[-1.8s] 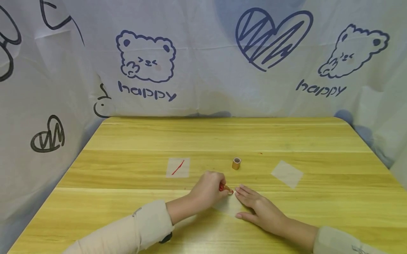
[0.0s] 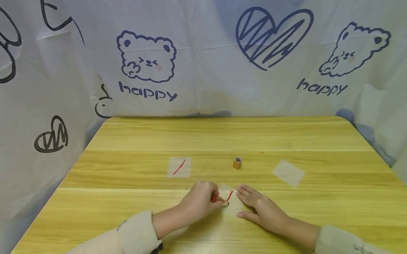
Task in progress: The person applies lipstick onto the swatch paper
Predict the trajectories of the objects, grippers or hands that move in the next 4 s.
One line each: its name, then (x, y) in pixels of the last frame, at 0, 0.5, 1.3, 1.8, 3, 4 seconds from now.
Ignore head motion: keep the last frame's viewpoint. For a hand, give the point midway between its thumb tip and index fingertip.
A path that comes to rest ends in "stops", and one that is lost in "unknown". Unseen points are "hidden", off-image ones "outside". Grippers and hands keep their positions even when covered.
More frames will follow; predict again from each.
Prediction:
red lipstick in gold tube: (220, 201) (217, 205) (212, 191) (210, 190) (220, 178) (242, 174)
left hand: (219, 199) (216, 202) (212, 191) (211, 189) (218, 177) (240, 173)

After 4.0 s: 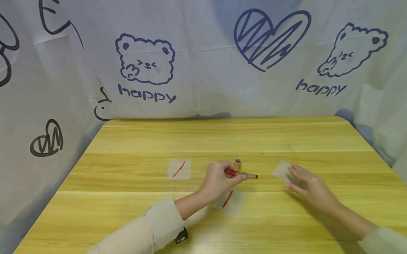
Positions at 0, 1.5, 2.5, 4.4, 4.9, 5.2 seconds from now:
red lipstick in gold tube: (242, 175) (277, 166) (287, 166) hidden hidden hidden
left hand: (239, 174) (273, 165) (282, 164) (285, 166) (283, 167) (282, 168)
right hand: (282, 175) (291, 176) stops

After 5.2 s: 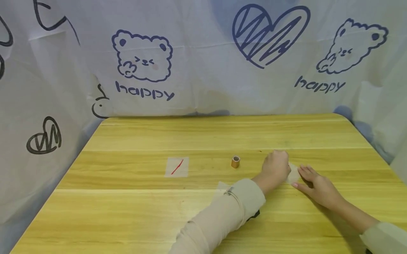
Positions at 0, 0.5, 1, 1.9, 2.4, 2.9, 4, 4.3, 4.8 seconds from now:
red lipstick in gold tube: hidden hidden hidden hidden (280, 166) (274, 169) (244, 177) (237, 178) (228, 177)
left hand: (280, 165) (281, 168) (279, 170) (279, 171) (274, 166) (268, 169) (237, 176) (231, 177) (222, 177)

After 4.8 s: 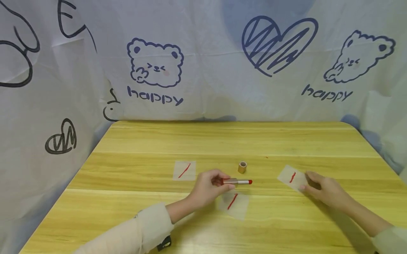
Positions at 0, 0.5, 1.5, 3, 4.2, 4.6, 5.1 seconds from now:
right hand: (296, 176) (291, 171) (258, 180) (236, 173) (229, 174) stops

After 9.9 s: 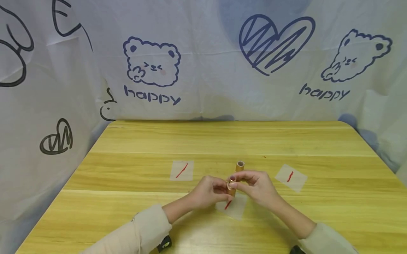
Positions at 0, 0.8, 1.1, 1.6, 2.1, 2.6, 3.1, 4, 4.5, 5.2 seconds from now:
red lipstick in gold tube: (232, 187) (229, 183) stops
left hand: (229, 193) (228, 189) stops
right hand: (227, 179) (234, 160) (237, 156) (236, 160) (236, 164) (236, 166) (235, 164) (233, 173) stops

